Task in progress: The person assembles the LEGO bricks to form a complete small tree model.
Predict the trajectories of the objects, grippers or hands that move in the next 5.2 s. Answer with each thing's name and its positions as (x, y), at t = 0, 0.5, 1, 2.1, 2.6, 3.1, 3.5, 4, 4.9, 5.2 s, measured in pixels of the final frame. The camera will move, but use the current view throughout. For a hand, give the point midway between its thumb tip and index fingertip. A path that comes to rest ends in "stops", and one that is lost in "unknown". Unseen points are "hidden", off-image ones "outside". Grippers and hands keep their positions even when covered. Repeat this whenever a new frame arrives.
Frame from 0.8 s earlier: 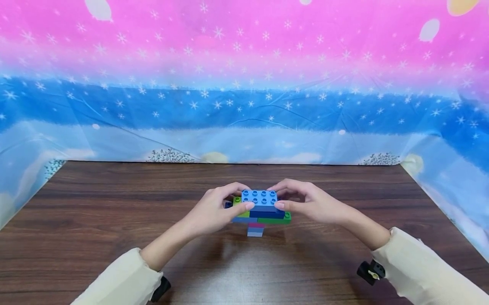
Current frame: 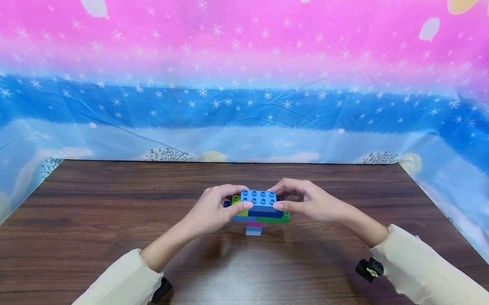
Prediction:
small dark blue square brick: hidden hidden (324, 213) (328, 209) (325, 209) (312, 199) (294, 189) (274, 190) (261, 192) (261, 193)
right hand: (266, 197) (267, 197) (284, 191) (317, 207) (316, 207) (303, 197) (287, 188) (267, 189) (254, 192) (254, 192)

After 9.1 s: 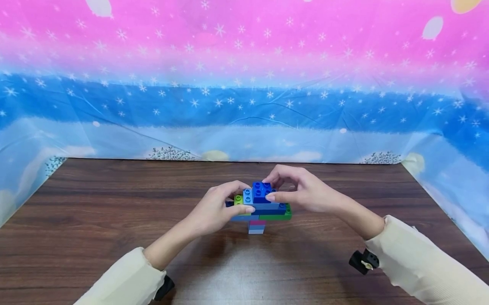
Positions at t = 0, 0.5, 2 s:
multicolored LEGO tree model: (259, 212) (259, 212) (256, 195)
small dark blue square brick: (262, 191) (262, 192) (255, 170)
left hand: (250, 198) (249, 198) (228, 193)
right hand: (260, 190) (262, 190) (272, 192)

